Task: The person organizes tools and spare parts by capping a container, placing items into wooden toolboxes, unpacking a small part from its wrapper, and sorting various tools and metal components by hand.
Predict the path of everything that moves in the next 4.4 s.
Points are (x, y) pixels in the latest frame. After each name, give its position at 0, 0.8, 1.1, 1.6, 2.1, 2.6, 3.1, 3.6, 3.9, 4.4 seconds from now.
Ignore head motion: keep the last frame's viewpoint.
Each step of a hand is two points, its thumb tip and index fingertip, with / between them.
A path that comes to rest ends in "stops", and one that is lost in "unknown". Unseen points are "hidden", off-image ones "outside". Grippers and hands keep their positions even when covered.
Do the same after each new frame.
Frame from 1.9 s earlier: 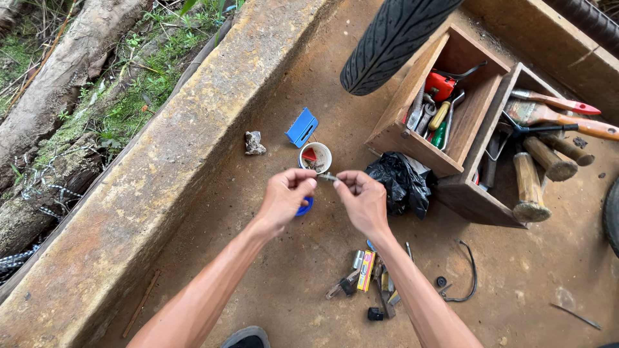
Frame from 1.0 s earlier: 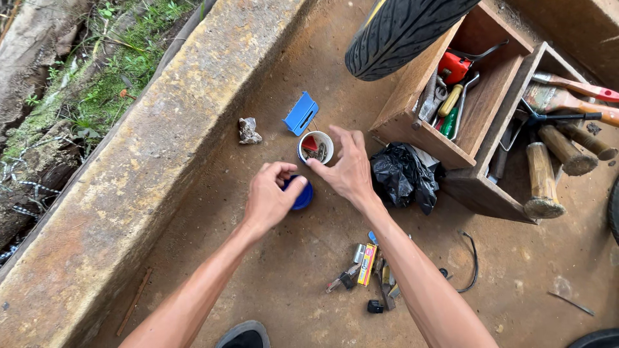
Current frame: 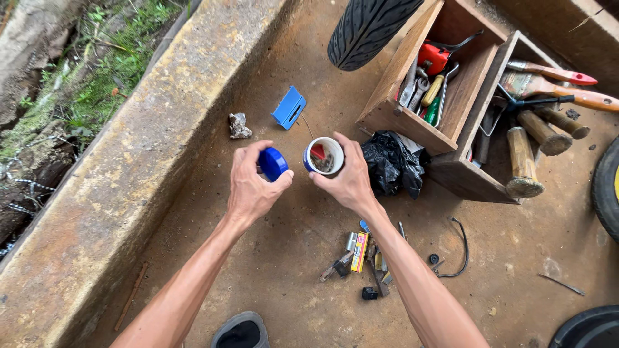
small white jar with blue label: (324, 157) (338, 187) (342, 193) (346, 200) (356, 210) (357, 213) (360, 214) (357, 210) (361, 217) (366, 225)
round blue jar lid: (273, 164) (323, 178) (327, 184) (326, 190) (333, 205) (337, 208) (339, 210) (343, 215) (342, 225) (346, 234)
left hand: (291, 175)/(269, 143) (331, 204)/(327, 153) (333, 210)/(331, 152) (329, 221)/(339, 160) (347, 214)/(336, 183) (355, 213)/(336, 185) (355, 215)/(338, 189) (354, 235)/(354, 193) (354, 237)/(349, 199) (357, 254)/(364, 209)
right hand: (313, 175)/(337, 134) (324, 207)/(334, 160) (325, 208)/(338, 160) (327, 219)/(341, 170) (360, 224)/(354, 181) (371, 220)/(351, 186) (374, 221)/(351, 190) (374, 195)/(340, 188) (373, 225)/(347, 195) (377, 229)/(348, 202)

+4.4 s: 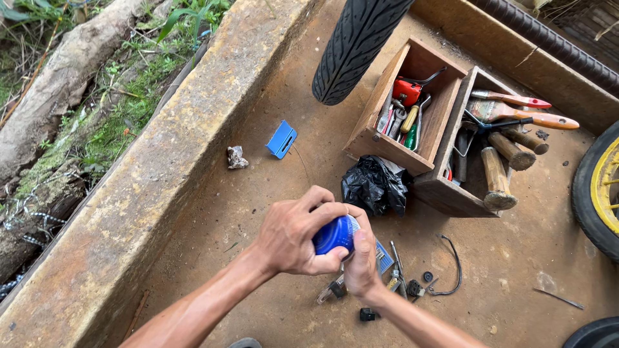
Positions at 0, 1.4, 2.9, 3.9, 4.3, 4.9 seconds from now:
round blue jar lid: (333, 237) (520, 168) (482, 168) (469, 167) stops
left hand: (342, 252)/(346, 211) (530, 202)/(547, 145) (481, 181)/(491, 158) (486, 176)/(481, 166) (447, 178)/(440, 168) (398, 225)/(394, 216)
right hand: (360, 231)/(336, 212) (513, 195)/(539, 148) (510, 208)/(513, 189) (513, 198)/(514, 182) (504, 202)/(502, 183) (475, 245)/(478, 225)

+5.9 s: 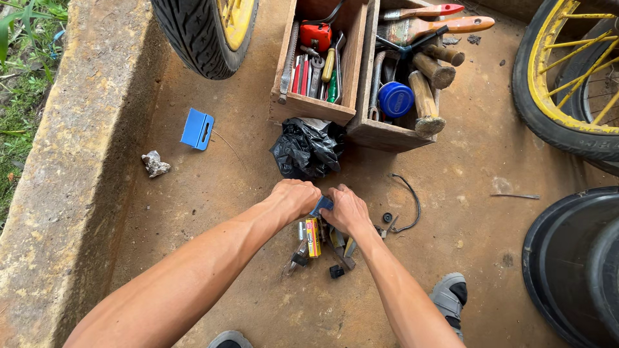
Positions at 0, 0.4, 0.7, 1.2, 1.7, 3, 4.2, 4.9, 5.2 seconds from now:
blue pack of drill bits: (323, 205) (320, 205) (318, 205) (335, 210) (401, 175) (397, 121) (394, 109) stops
left hand: (309, 200)/(309, 201) (298, 219)/(305, 212) (297, 214)/(306, 207) (322, 216)/(319, 201) (390, 174)/(380, 171) (400, 117)/(401, 110) (393, 108)/(385, 107) (377, 161)/(373, 156) (355, 172)/(352, 167)
right hand: (323, 213)/(328, 196) (323, 209)/(327, 198) (325, 206)/(329, 199) (341, 212)/(344, 204) (416, 175)/(415, 161) (441, 128)/(436, 111) (440, 129)/(438, 103) (429, 171)/(431, 148) (422, 196)/(421, 172)

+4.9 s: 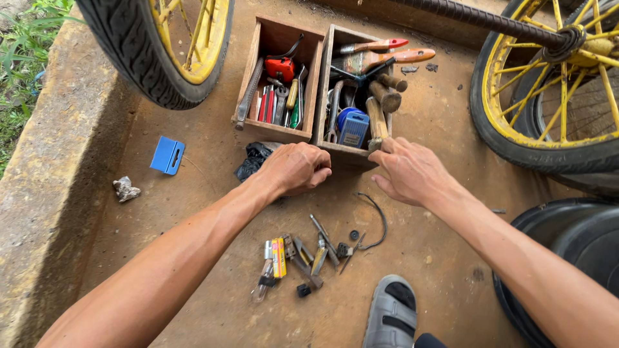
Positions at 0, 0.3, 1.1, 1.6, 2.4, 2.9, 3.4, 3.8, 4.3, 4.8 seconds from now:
thin dark metal rod: (321, 232) (321, 232) (313, 217) (310, 220) (322, 167) (307, 125) hidden hidden hidden hidden
left hand: (327, 172)/(325, 168) (308, 183)/(307, 179) (300, 217)/(298, 206) (298, 215)/(297, 204) (304, 160)/(305, 155) (298, 142)/(296, 139) (295, 110)/(293, 111) (290, 112)/(290, 115) (290, 92)/(297, 103) (295, 105)/(299, 99)
right hand: (374, 178)/(375, 158) (366, 201)/(365, 179) (315, 223)/(319, 223) (309, 223)/(314, 221) (322, 144)/(326, 144) (314, 106)/(312, 108) (307, 134)/(310, 122) stops

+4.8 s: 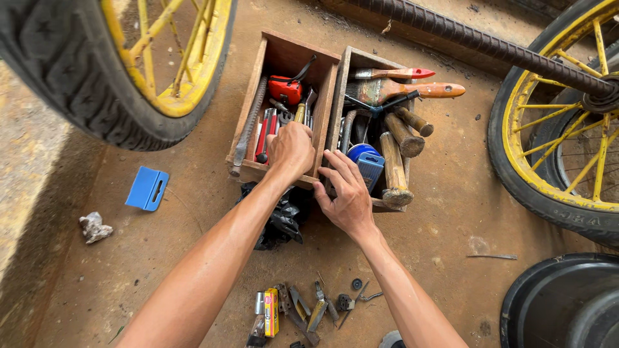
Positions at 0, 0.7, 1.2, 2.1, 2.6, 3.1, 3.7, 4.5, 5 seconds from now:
small yellow and red carton: (271, 312) (271, 312) (271, 312) (266, 319) (292, 279) (300, 265) (296, 238) (353, 178) (365, 169)
left hand: (304, 147)/(310, 139) (310, 181)/(304, 178) (270, 274)/(266, 264) (266, 287)/(253, 284) (275, 258)/(274, 249) (287, 250)/(295, 248) (285, 256)/(283, 241) (347, 200)/(342, 188) (325, 200)/(320, 193)
right hand: (318, 184)/(323, 170) (309, 216)/(314, 195) (281, 308)/(284, 279) (270, 345)/(259, 296) (288, 310)/(292, 252) (292, 297)/(319, 244) (309, 248)/(306, 206) (350, 180)/(355, 142) (363, 163)/(366, 141)

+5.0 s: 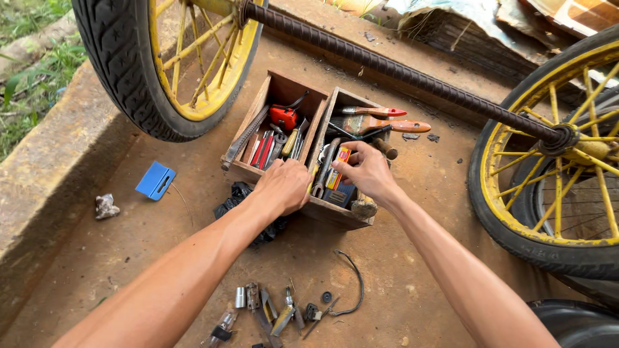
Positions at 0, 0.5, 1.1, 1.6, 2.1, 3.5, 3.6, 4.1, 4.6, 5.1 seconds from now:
small yellow and red carton: (338, 168) (332, 172) (322, 175) (323, 171) (321, 175) (316, 181) (316, 181) hidden hidden hidden
left hand: (302, 191)/(300, 186) (308, 193)/(306, 182) (305, 195)/(300, 187) (310, 194)/(307, 188) (307, 195)/(303, 190) (289, 189)/(289, 188) (287, 192)/(288, 187) (273, 225)/(269, 216) (264, 261)/(270, 250) (263, 273)/(268, 260)
right hand: (335, 162)/(342, 147) (328, 166)/(336, 152) (321, 178)/(327, 158) (318, 184)/(324, 161) (318, 188)/(322, 176) (346, 171)/(328, 166) (339, 173)/(327, 167) (320, 202)/(321, 191) (319, 255)/(326, 240) (293, 292)/(301, 290)

